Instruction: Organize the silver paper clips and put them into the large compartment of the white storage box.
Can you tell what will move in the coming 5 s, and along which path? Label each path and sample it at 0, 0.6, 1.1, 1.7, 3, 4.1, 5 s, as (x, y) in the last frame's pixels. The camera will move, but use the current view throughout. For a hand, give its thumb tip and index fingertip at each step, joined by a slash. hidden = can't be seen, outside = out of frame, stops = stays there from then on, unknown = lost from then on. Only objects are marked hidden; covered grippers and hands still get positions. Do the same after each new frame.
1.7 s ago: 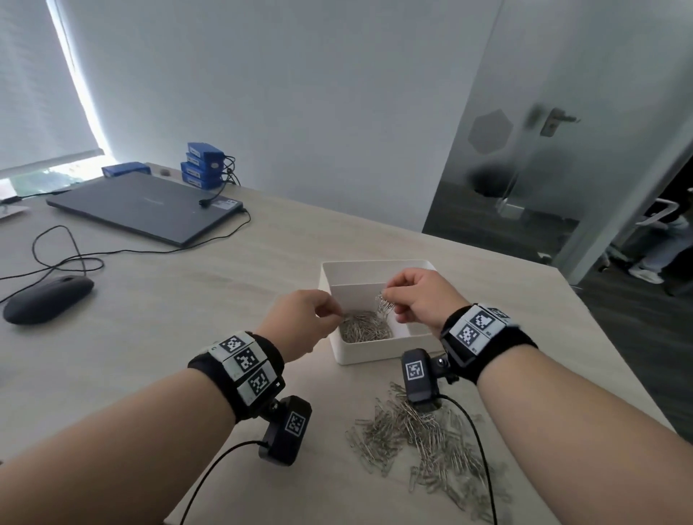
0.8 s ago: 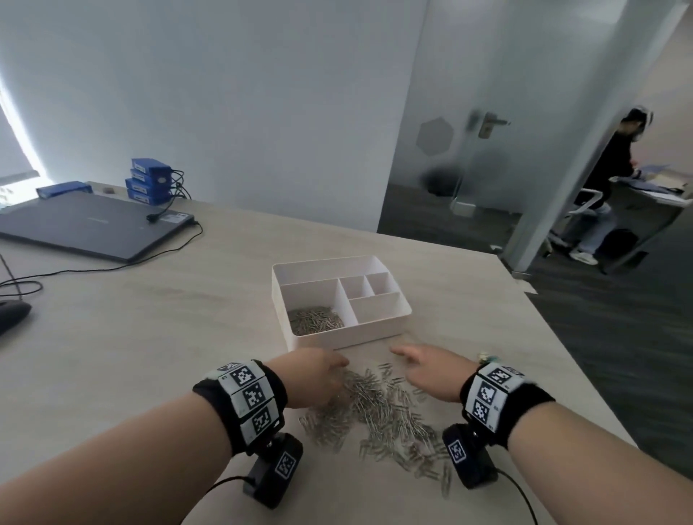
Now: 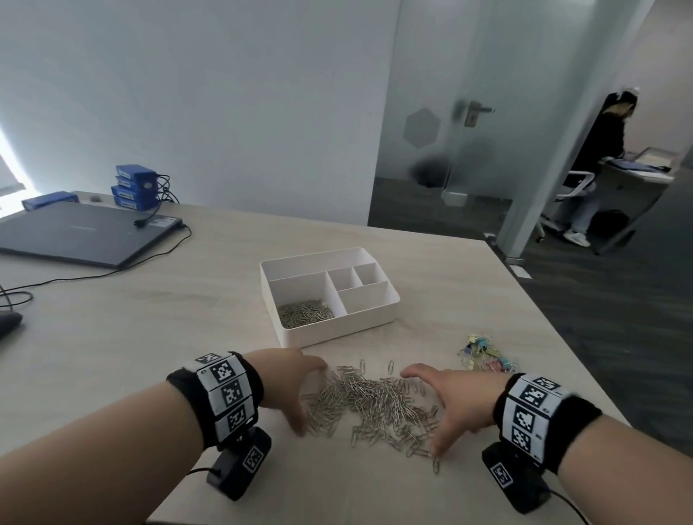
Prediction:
left hand: (306, 431)/(326, 363) (316, 410)/(305, 385) (335, 410)/(323, 397) (362, 421)/(365, 378) (327, 311)/(323, 302) (275, 326)/(277, 326) (336, 388)/(348, 389)
right hand: (430, 458)/(399, 375) (419, 444)/(418, 398) (393, 423)/(404, 413) (380, 422)/(373, 384) (381, 380)/(379, 374) (311, 294)/(315, 287) (399, 378)/(385, 361)

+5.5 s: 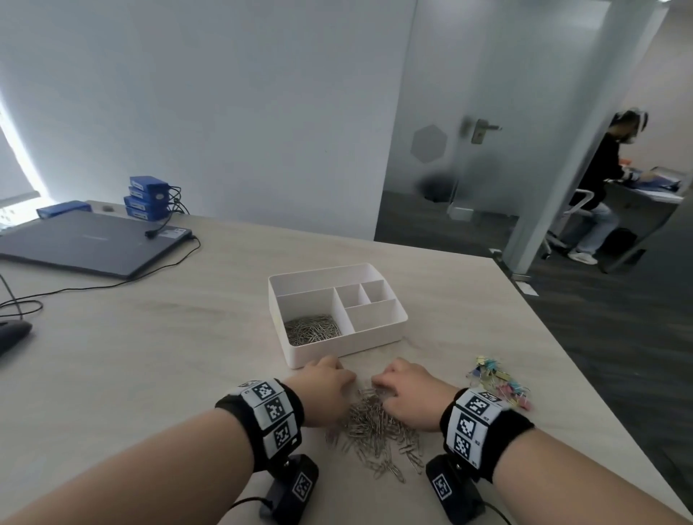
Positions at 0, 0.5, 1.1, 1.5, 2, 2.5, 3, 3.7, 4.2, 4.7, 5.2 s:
bunch of silver paper clips: (374, 425) (383, 432) (381, 429) (376, 422) (372, 410) (368, 430) (368, 430) (368, 430) (368, 430) (368, 430) (374, 433)
left hand: (345, 397)/(354, 382) (353, 428)/(350, 378) (359, 450)/(356, 387) (374, 442)/(373, 401) (357, 408)/(362, 403) (349, 388)/(354, 383) (318, 314)/(316, 312) (285, 321)/(290, 322) (290, 366)/(297, 367) (324, 389)/(322, 394) (346, 427)/(344, 379)
right hand: (387, 399)/(371, 380) (431, 484)/(398, 391) (402, 472)/(389, 394) (376, 451)/(374, 409) (382, 417)/(378, 409) (385, 403)/(384, 395) (385, 403)/(385, 398) (332, 318)/(333, 309) (323, 315)/(318, 310) (402, 380)/(386, 376) (404, 452)/(392, 404)

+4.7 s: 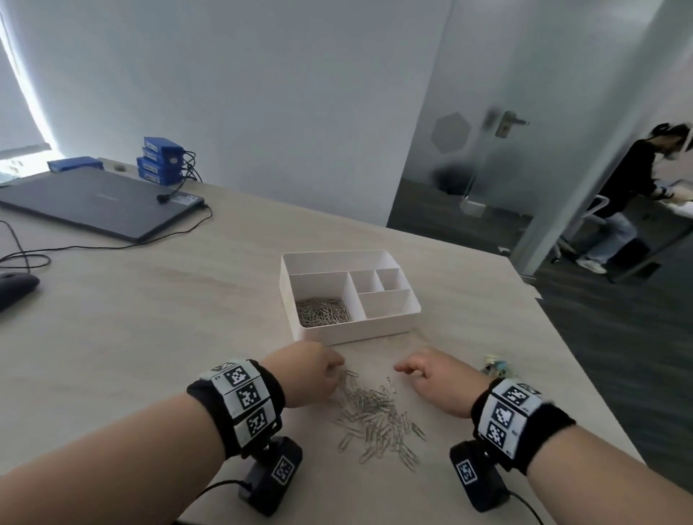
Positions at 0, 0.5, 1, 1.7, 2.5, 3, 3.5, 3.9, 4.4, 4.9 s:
bunch of silver paper clips: (376, 418) (380, 422) (372, 417) (374, 412) (369, 412) (372, 402) (370, 391) (367, 395) (356, 408) (356, 408)
left hand: (331, 374)/(328, 378) (351, 413)/(352, 364) (348, 404)/(351, 378) (374, 464)/(358, 389) (356, 435)/(363, 378) (369, 421)/(370, 391) (362, 393)/(363, 394) (359, 390)/(361, 385) (342, 310)/(341, 307) (321, 283)/(322, 278)
right hand: (410, 372)/(393, 366) (409, 444)/(398, 395) (393, 419)/(391, 405) (382, 437)/(386, 387) (385, 428)/(377, 384) (369, 426)/(373, 399) (375, 405)/(370, 398) (380, 401)/(373, 396) (386, 389)/(384, 386) (367, 351)/(370, 348)

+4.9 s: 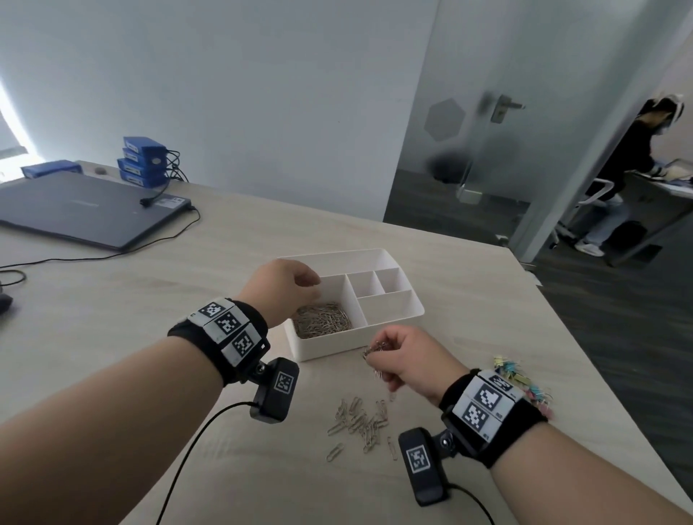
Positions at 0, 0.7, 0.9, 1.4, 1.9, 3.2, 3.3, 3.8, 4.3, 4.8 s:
bunch of silver paper clips: (361, 423) (361, 423) (361, 423) (368, 422) (372, 423) (372, 421) (372, 421) (372, 421) (370, 412) (371, 409)
left hand: (318, 289)/(319, 285) (291, 352)/(298, 354) (311, 381)/(316, 377) (347, 444)/(350, 401) (345, 420)/(351, 405) (342, 410)/(345, 407) (341, 410)/(345, 409) (337, 391)/(339, 392) (372, 444)/(362, 394) (375, 421)/(370, 408)
right hand: (371, 362)/(373, 359) (338, 304)/(336, 298) (364, 313)/(362, 315) (404, 409)/(385, 399) (402, 428)/(391, 431) (418, 430)/(412, 436) (420, 428)/(412, 434) (395, 410)/(390, 404) (370, 440)/(371, 407) (374, 426)/(373, 413)

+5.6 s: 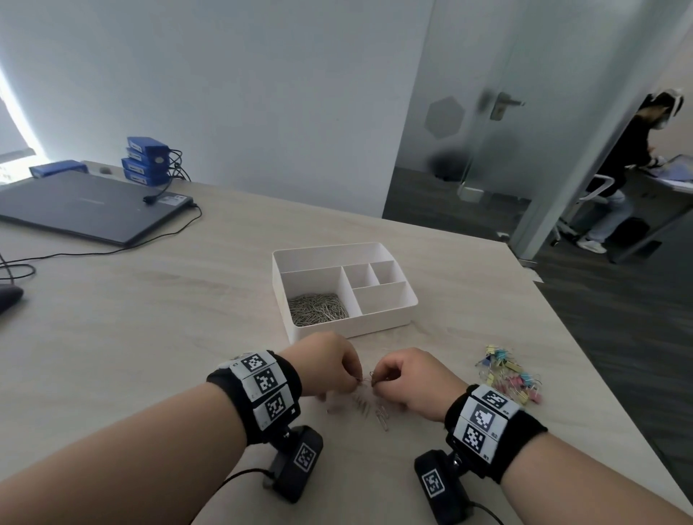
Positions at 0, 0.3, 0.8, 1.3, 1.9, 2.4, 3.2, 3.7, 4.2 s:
bunch of silver paper clips: (367, 390) (363, 406) (363, 406) (363, 406) (365, 404) (366, 401) hidden hidden hidden
left hand: (351, 382)/(358, 385) (335, 310)/(338, 311) (303, 276)/(307, 280) (313, 346)/(317, 351) (344, 411)/(345, 405) (350, 381)/(347, 384) (360, 396)/(361, 391) (348, 326)/(350, 327) (324, 293)/(320, 296)
right hand: (377, 389)/(373, 389) (380, 375)/(379, 373) (345, 308)/(346, 307) (360, 319)/(362, 322) (386, 419)/(393, 410) (389, 405)/(389, 406) (390, 409)/(386, 407) (393, 395)/(392, 396) (355, 301)/(356, 302)

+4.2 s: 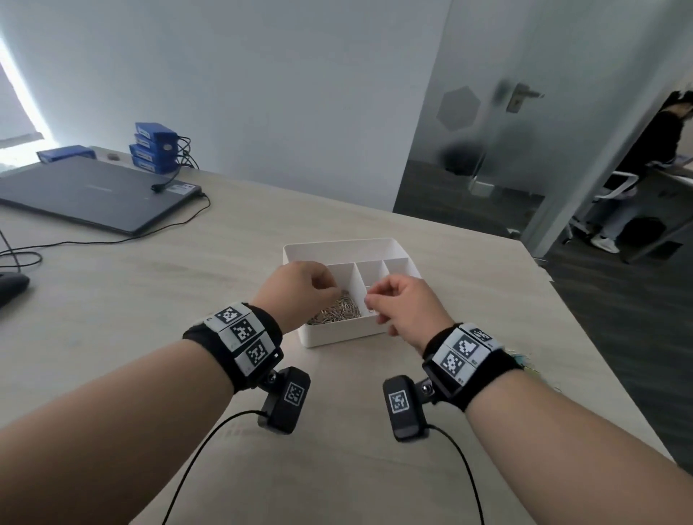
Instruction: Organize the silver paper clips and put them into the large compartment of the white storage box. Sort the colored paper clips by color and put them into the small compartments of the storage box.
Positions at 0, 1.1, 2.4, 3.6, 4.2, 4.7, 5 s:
white storage box: (353, 289) (353, 289) (375, 307) (379, 313) stops
bunch of colored binder clips: (523, 364) (523, 364) (523, 364) (523, 364) (523, 364) (537, 386) (540, 388)
teal binder clip: hidden (527, 420) (527, 420) (527, 420) (524, 408) (521, 398) (514, 383)
left hand: (337, 291)/(333, 294) (398, 412)/(394, 406) (307, 321)/(325, 293) (509, 403)/(511, 396) (536, 419)/(536, 413) (517, 390)/(524, 393) (510, 377)/(518, 377)
right hand: (369, 300)/(370, 301) (432, 354)/(425, 361) (435, 360)/(428, 368) (580, 422)/(569, 428) (582, 414)/(570, 421) (583, 379)/(553, 389) (615, 395)/(571, 377)

